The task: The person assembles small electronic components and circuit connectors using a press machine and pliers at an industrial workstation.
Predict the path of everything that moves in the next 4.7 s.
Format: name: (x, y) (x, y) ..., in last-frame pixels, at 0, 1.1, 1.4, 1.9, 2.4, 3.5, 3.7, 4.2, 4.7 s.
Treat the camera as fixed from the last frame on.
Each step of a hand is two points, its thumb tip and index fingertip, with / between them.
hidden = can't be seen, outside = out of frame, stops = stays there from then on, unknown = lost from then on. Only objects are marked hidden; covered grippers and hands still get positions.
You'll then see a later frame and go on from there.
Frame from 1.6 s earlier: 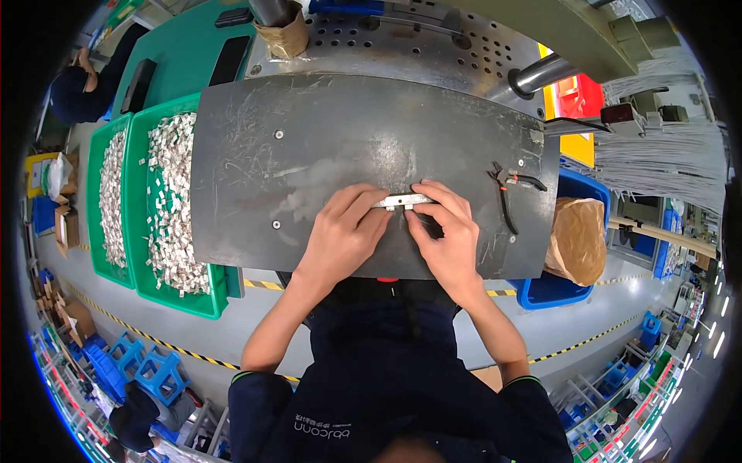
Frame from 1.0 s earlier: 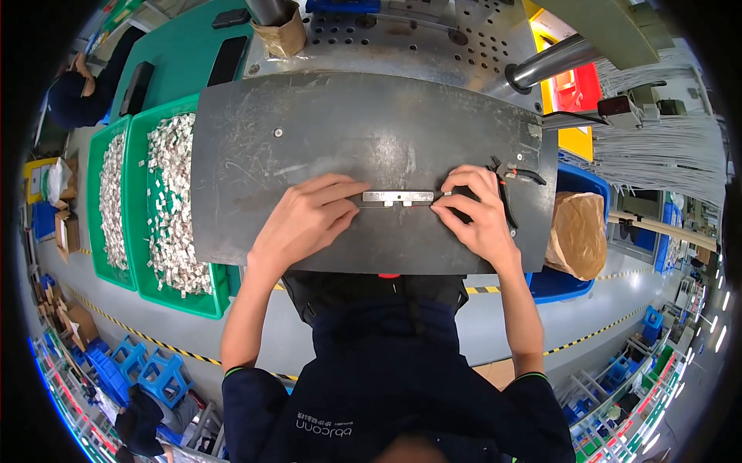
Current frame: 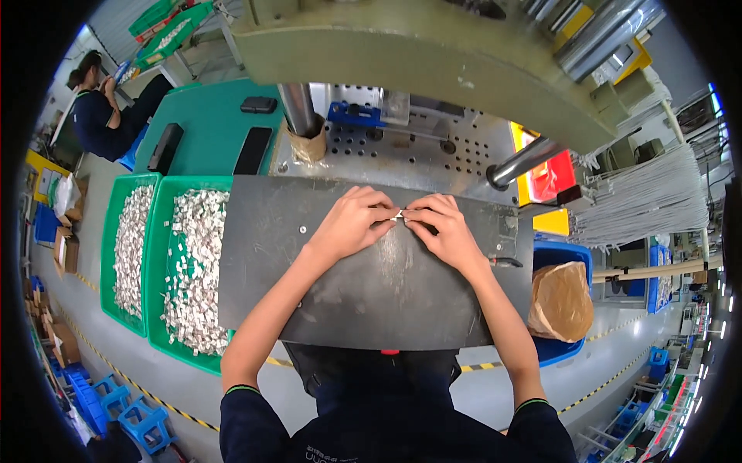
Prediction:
metal bar insert with wired connectors: (399, 215) (402, 209) (402, 209) (402, 209) (402, 209) (399, 208) (400, 209) (399, 250) (397, 250)
metal bar insert with wired connectors: hidden hidden hidden (402, 252) (402, 249) (395, 299) stops
square metal mold top block: hidden (409, 269) (404, 283) (473, 223) stops
grooved metal mold base: hidden (404, 288) (402, 300) (401, 258) stops
left hand: (389, 228)/(393, 218) (382, 287)/(392, 252) (376, 297)/(386, 265) (382, 277)/(380, 245) (375, 258)/(380, 242) (375, 214)/(383, 203) (377, 215)/(386, 205) (380, 259)/(391, 243) (374, 268)/(384, 252)
right hand: (409, 231)/(407, 221) (396, 286)/(411, 246) (392, 298)/(405, 261) (457, 236)/(478, 212) (430, 256)/(420, 241) (421, 219)/(415, 205) (424, 219)/(412, 206) (420, 259)/(413, 248) (415, 266)/(409, 255)

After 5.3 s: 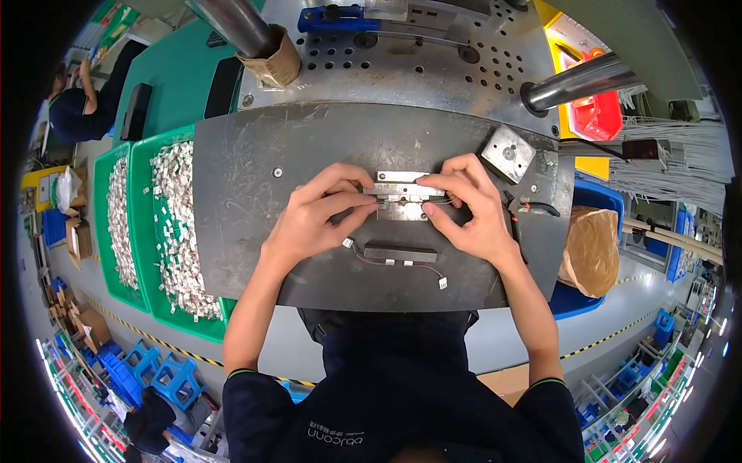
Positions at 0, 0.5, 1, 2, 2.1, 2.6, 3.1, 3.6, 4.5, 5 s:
metal bar insert with wired connectors: (402, 190) (403, 189) (404, 188) (408, 168) (403, 159) (404, 163) (395, 171) (400, 175) (409, 176) (409, 177)
grooved metal mold base: (402, 199) (402, 199) (403, 198) (405, 178) (401, 170) (401, 172) (391, 183) (402, 185) (411, 185) (411, 186)
left hand: (368, 207)/(369, 201) (359, 204)/(358, 200) (359, 209)/(351, 204) (384, 172)/(392, 161) (382, 163)/(392, 153) (373, 175)/(397, 153) (372, 186)/(394, 164) (374, 192)/(396, 173) (399, 204)/(411, 193) (399, 204)/(410, 191)
right hand: (429, 206)/(423, 184) (430, 204)/(427, 184) (429, 203)/(426, 174) (418, 184)/(413, 163) (417, 173)/(412, 153) (416, 190)/(403, 176) (412, 200)/(397, 189) (429, 188)/(415, 159) (431, 184)/(426, 165) (431, 185)/(424, 163)

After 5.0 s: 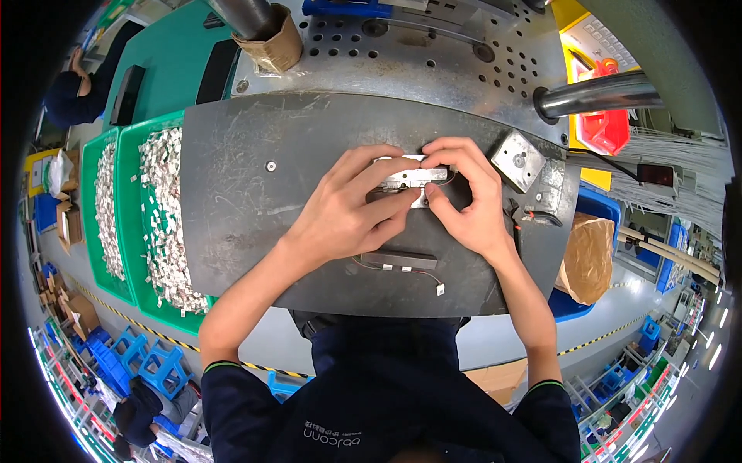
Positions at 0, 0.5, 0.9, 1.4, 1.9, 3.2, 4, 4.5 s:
square metal mold top block: (518, 161) (518, 161) (518, 161) (518, 161) (518, 161) (514, 162) (471, 294) (393, 310)
black and orange cutting pliers: (524, 219) (524, 219) (524, 219) (524, 219) (524, 219) (536, 231) (548, 263) (580, 257)
left hand: (398, 205)/(411, 192) (400, 204)/(412, 191) (394, 200)/(410, 190) (369, 187)/(397, 163) (371, 185)/(391, 164) (494, 179)/(501, 134) (463, 302)/(446, 265) (383, 320)/(399, 283)
right hand: (433, 186)/(428, 163) (432, 187)/(427, 163) (432, 187)/(426, 163) (431, 186)/(418, 164) (436, 185)/(419, 168) (523, 240)/(547, 223) (540, 263)/(537, 265) (587, 257)/(573, 259)

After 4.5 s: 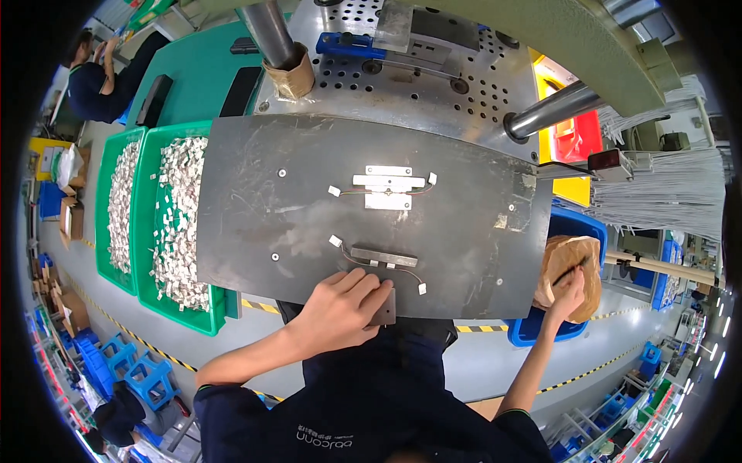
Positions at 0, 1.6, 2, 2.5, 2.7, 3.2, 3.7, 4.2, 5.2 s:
square metal mold top block: (380, 307) (393, 189) (405, 182) hidden hidden hidden hidden hidden hidden
black and orange cutting pliers: (566, 274) (506, 220) stops
left hand: (371, 323)/(388, 286) (384, 221)/(393, 169) (393, 205)/(409, 157) (416, 31)/(422, 2) (426, 48)/(425, 22) (375, 159)/(379, 159) (365, 155)/(370, 151) (302, 341)/(302, 333) (295, 314)/(297, 313)
right hand: (573, 273)/(560, 277) (409, 225)/(402, 190) (415, 212)/(424, 173) (450, 55)/(457, 39) (458, 55)/(465, 38) (447, 41)/(453, 31) (431, 29)/(436, 11) (455, 349)/(455, 349) (460, 320)/(457, 335)

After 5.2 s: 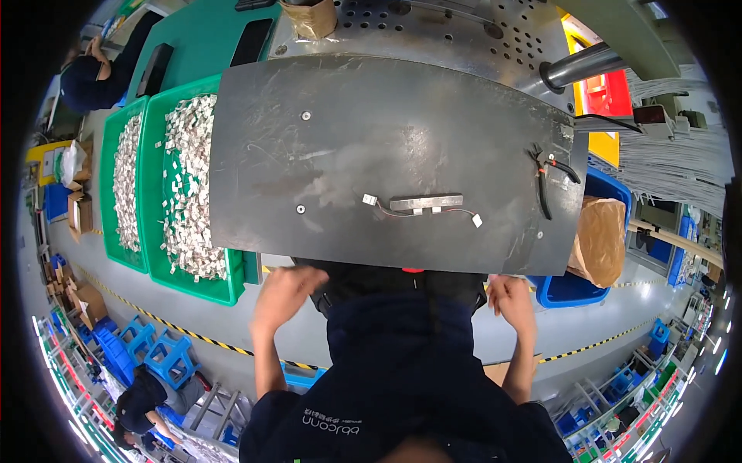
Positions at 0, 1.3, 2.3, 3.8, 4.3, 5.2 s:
short wire with white connectors: (390, 213) (407, 249) (394, 279) (416, 233) (416, 232) (422, 226)
short wire with white connectors: (460, 210) (460, 210) (460, 210) (461, 206) (471, 236) (468, 204)
left hand: (320, 276)/(322, 275) (398, 257)/(398, 240) (388, 257)/(376, 238) (407, 220)/(401, 210) (407, 218)/(401, 207) (407, 214)/(407, 204)
right hand: (491, 278)/(487, 294) (414, 260)/(419, 249) (390, 298)/(386, 293) (429, 218)/(444, 213) (485, 237)/(492, 231) (452, 201)/(450, 197)

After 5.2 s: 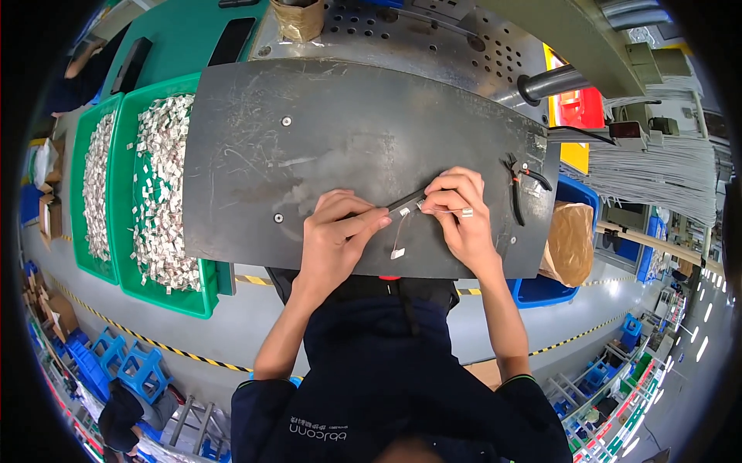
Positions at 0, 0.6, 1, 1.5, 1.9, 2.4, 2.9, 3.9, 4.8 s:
metal bar insert with wired connectors: (403, 203) (411, 209) (416, 205) (409, 105) (409, 103) (415, 103) stops
short wire with white connectors: (399, 233) (390, 237) (388, 239) (391, 134) (392, 132) (398, 114) (390, 120) (382, 114) (388, 112)
short wire with white connectors: (445, 211) (439, 229) (440, 231) hidden hidden hidden hidden (449, 117) (434, 106)
left hand: (385, 221)/(384, 212) (384, 223)/(385, 210) (398, 213)/(401, 204) (405, 115)/(403, 102) (403, 115)/(400, 100) (397, 118)/(394, 111) (395, 117)/(396, 106) (388, 115)/(385, 107) (400, 111)/(396, 108)
right hand: (428, 208)/(427, 205) (425, 218)/(425, 194) (414, 212)/(413, 199) (418, 116)/(420, 100) (422, 121)/(428, 103) (425, 124)/(429, 114) (429, 122)/(433, 114) (445, 127)/(454, 120) (430, 117)/(435, 110)

